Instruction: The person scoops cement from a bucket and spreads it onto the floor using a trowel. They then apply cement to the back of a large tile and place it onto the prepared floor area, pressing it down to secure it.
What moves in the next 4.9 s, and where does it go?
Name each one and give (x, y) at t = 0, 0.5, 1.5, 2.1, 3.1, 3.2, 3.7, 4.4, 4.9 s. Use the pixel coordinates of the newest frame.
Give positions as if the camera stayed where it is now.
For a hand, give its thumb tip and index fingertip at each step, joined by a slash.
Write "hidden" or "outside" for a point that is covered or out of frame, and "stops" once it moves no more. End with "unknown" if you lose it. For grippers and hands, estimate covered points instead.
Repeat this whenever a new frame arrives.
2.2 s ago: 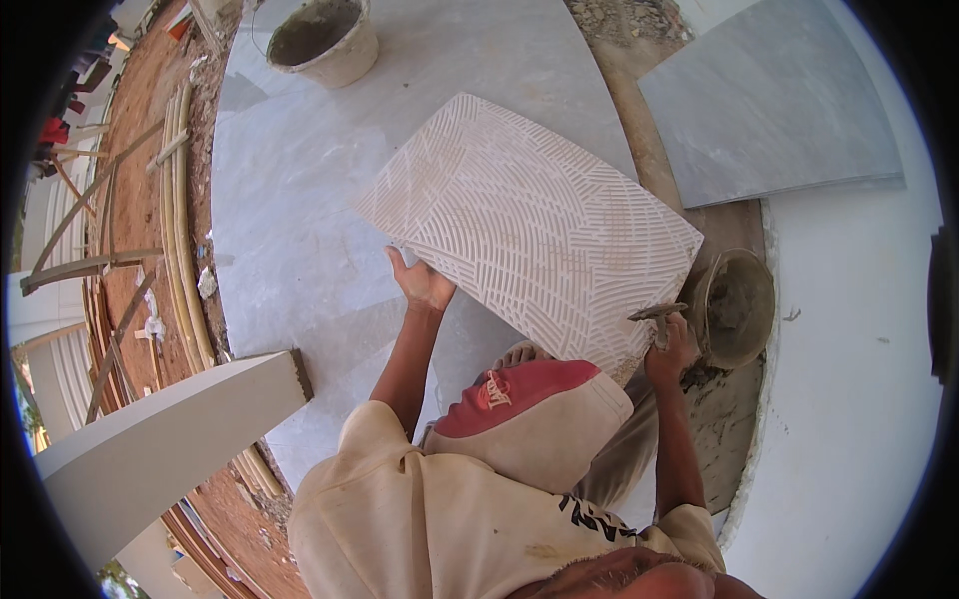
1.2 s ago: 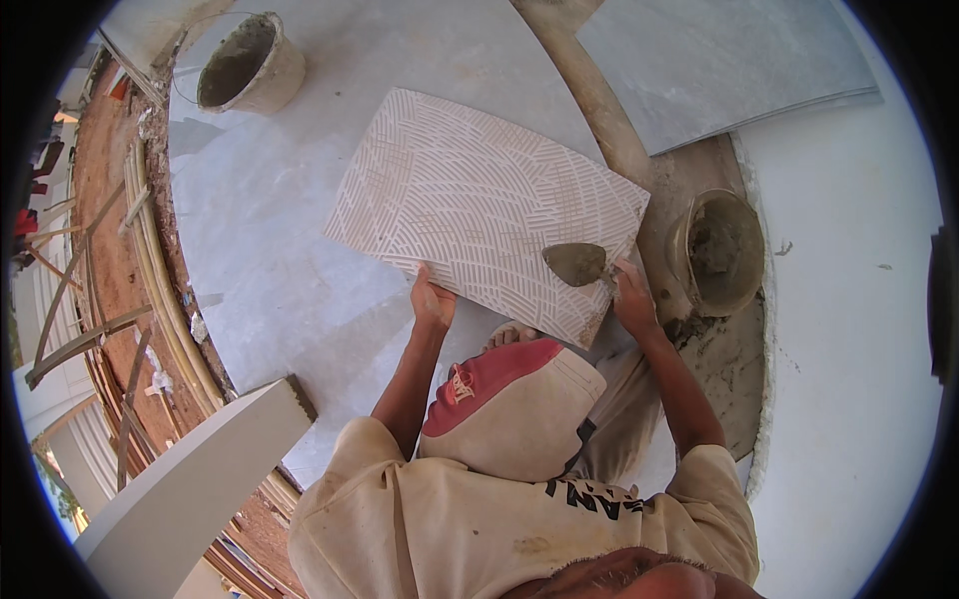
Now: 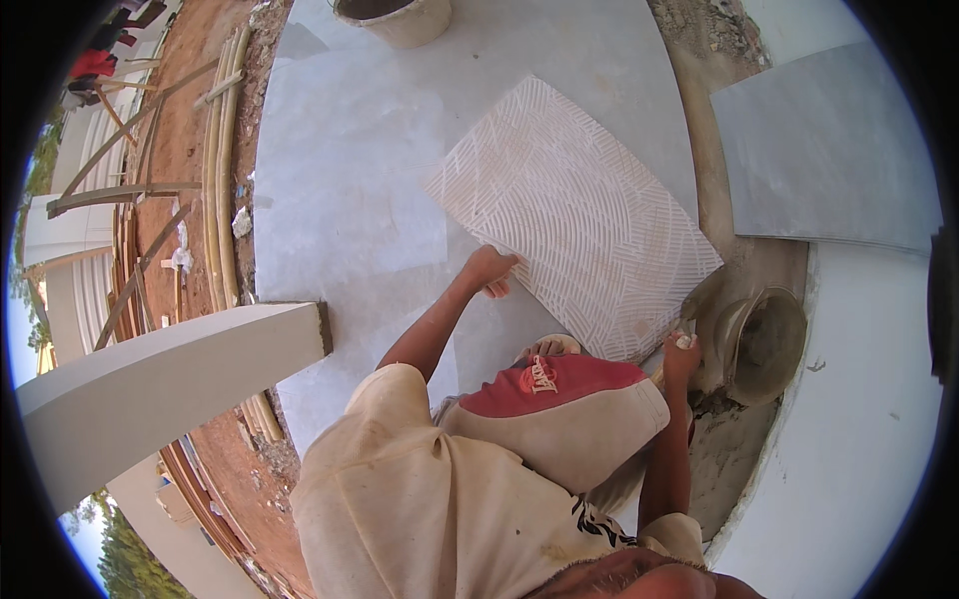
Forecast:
trowel with wooden handle: (692, 308) (693, 336) (488, 91) (466, 83) (549, 134) (631, 195) (654, 281) (613, 287) (630, 312)
white cement bucket with wire handle: (393, 15) outside (401, 97) (431, 86) (402, 102) stops
left hand: (518, 251)/(501, 273) (403, 7)/(401, 20) (355, 115)/(364, 113) (396, 91)/(392, 78) (347, 124)/(354, 117) (336, 138)/(356, 128) (360, 200)/(339, 204) (357, 189)/(327, 197) (397, 222)/(380, 196)
right hand: (671, 338)/(677, 336) (679, 358)/(684, 357) (553, 150)/(554, 120) (496, 112)/(495, 94) (596, 208)/(602, 177) (649, 274)/(659, 244) (652, 342)/(670, 329) (609, 330)/(604, 331) (609, 343)/(626, 350)

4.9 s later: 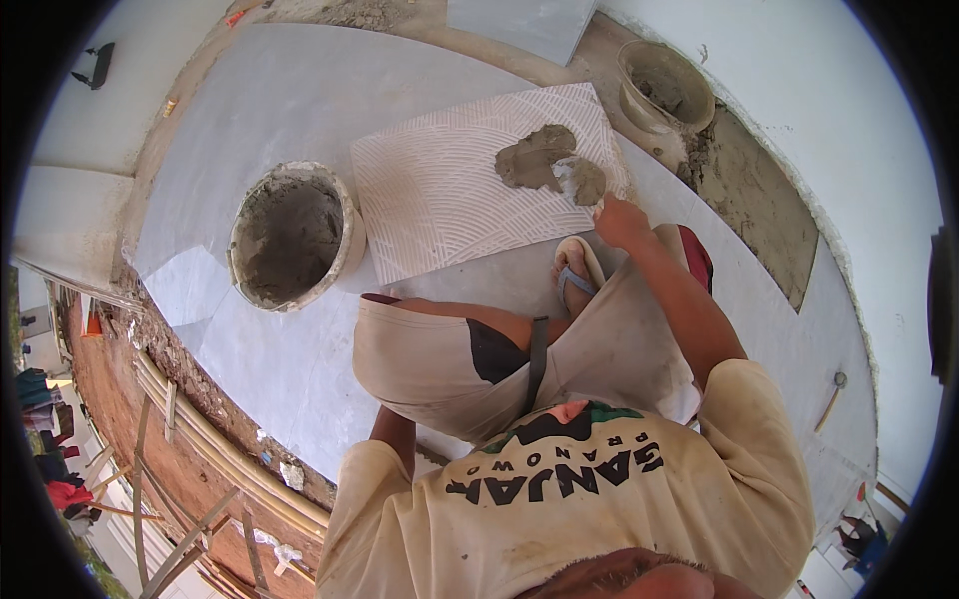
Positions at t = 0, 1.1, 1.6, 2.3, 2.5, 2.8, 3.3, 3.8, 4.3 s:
trowel with wooden handle: (581, 181) (613, 207) (622, 223) (625, 212) (598, 223) (541, 258) (607, 186) (645, 207) (643, 212)
left hand: (386, 333)/(354, 332) (423, 314)/(391, 284) stops
right hand: (597, 212)/(612, 204) (614, 242)/(629, 240) (625, 258)/(638, 258) (635, 246)/(633, 261) (606, 254)/(608, 266) (568, 285)/(578, 276) (616, 218)/(630, 217) (652, 240)/(665, 241) (649, 247)/(658, 250)

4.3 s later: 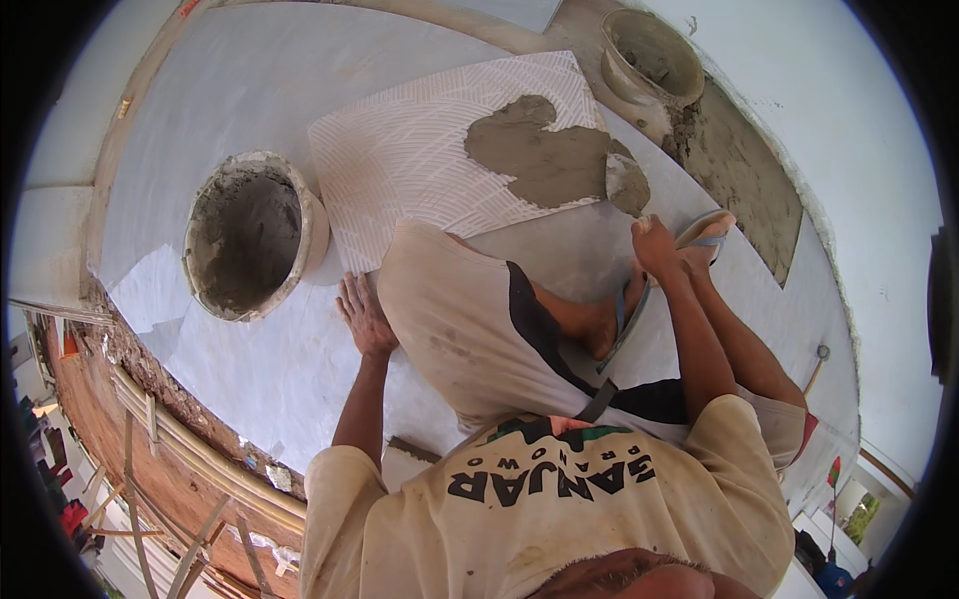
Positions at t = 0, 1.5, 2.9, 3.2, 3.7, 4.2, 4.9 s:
trowel with wooden handle: (628, 186) (600, 119) (542, 102) (496, 167) (511, 218) (487, 148) (578, 78)
right hand: (635, 223)/(643, 226) (616, 149)/(629, 145) (561, 125)/(570, 142) (532, 183)/(546, 192) (559, 233)/(562, 211) (533, 167)/(537, 148) (598, 100)/(612, 95)

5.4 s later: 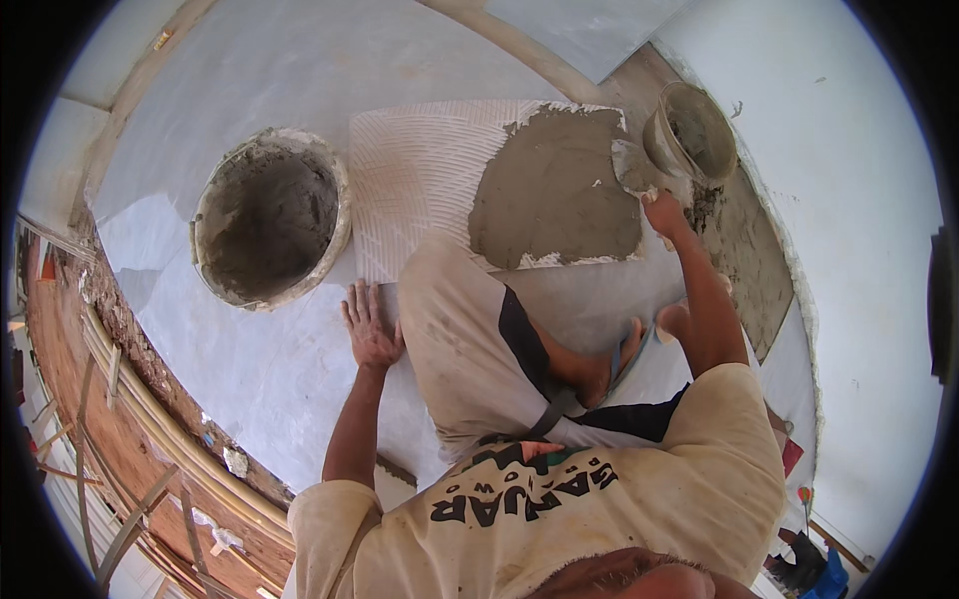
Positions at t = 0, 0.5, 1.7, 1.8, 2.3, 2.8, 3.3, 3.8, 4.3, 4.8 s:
trowel with wooden handle: (632, 166) (637, 193) (602, 156) (563, 173) (511, 260) (451, 290) (476, 285) (511, 171) (623, 132) (494, 131)
left hand: (401, 318)/(372, 285) (403, 317)/(372, 284) (401, 319)/(371, 284) (402, 319)/(372, 283) (400, 311)/(374, 281) (400, 310)/(376, 282) (401, 307)/(378, 279) (396, 309)/(370, 281) (397, 309)/(375, 280) (381, 314)/(366, 282)
right hand: (646, 192)/(657, 190) (652, 222)/(662, 221) (616, 183)/(617, 202) (591, 202)/(594, 220) (550, 280)/(559, 291) (490, 303)/(504, 317) (515, 301)/(527, 282) (544, 197)/(558, 187) (627, 155)/(642, 156) (524, 153)/(539, 147)

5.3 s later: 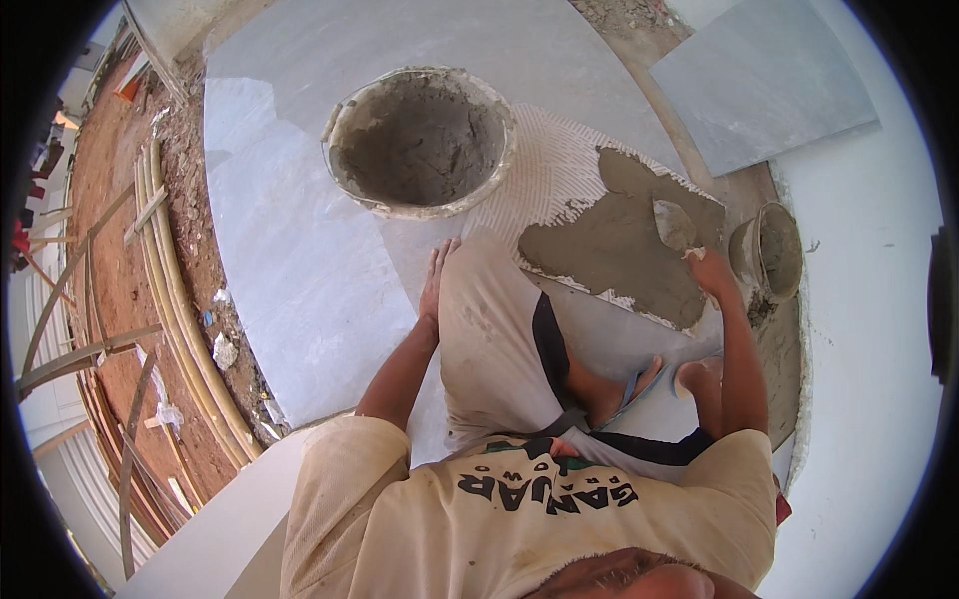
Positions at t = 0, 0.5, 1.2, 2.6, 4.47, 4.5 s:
trowel with wooden handle: (674, 226) (595, 139) (462, 106) (570, 149) (594, 182) (584, 184)
white cement bucket with wire handle: (421, 142) (421, 142) (455, 151) (409, 138) (348, 174) (348, 174)
left hand: (472, 282)/(470, 248) (354, 201)/(354, 192) (400, 188)/(379, 145) (351, 181)/(340, 159) (471, 277)/(466, 245) (471, 276)/(466, 244)
right hand: (688, 250)/(700, 249) (642, 201)/(651, 170) (487, 135)/(489, 132) (616, 216)/(618, 192) (611, 213)/(613, 228) (604, 219)/(608, 233)

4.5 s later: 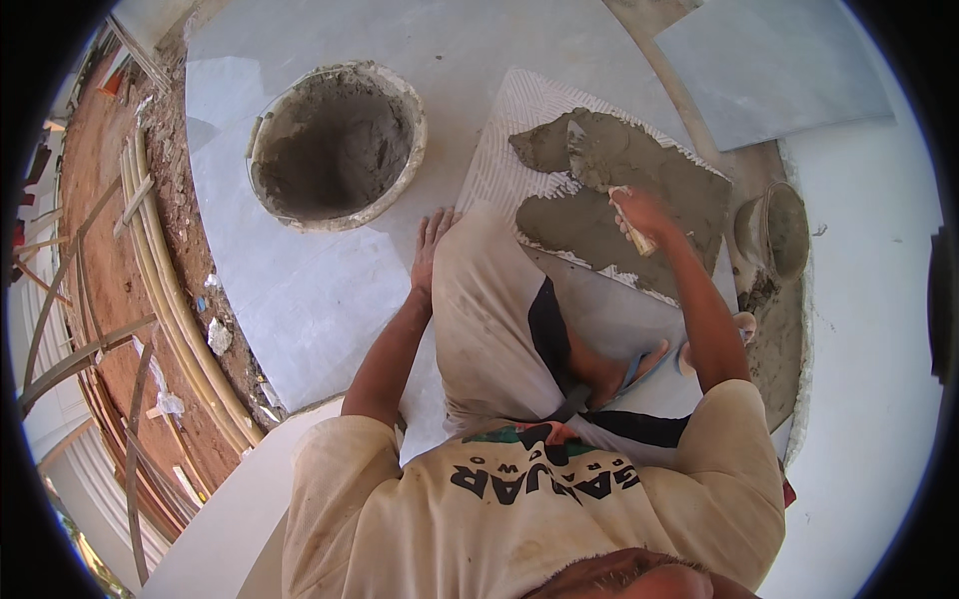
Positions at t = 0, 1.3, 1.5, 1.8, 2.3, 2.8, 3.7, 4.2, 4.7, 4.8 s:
trowel with wooden handle: (590, 153) (603, 129) (637, 142) (649, 159) (545, 111) (513, 192) (537, 172) (514, 190) (542, 95) (549, 90)
left hand: (470, 248)/(465, 214) (467, 245)/(462, 213) (467, 245)/(460, 212) (468, 244)/(462, 212) (468, 243)/(463, 212) (466, 239)/(454, 211) (459, 233)/(448, 214) stops
right hand: (611, 191)/(615, 205) (620, 162)/(632, 159) (649, 176)/(662, 176) (661, 186)/(661, 198) (557, 138)/(562, 154) (550, 220)/(564, 223) (577, 206)/(587, 190) (564, 217)/(569, 199) (578, 120)/(586, 112) (578, 115)/(587, 106)

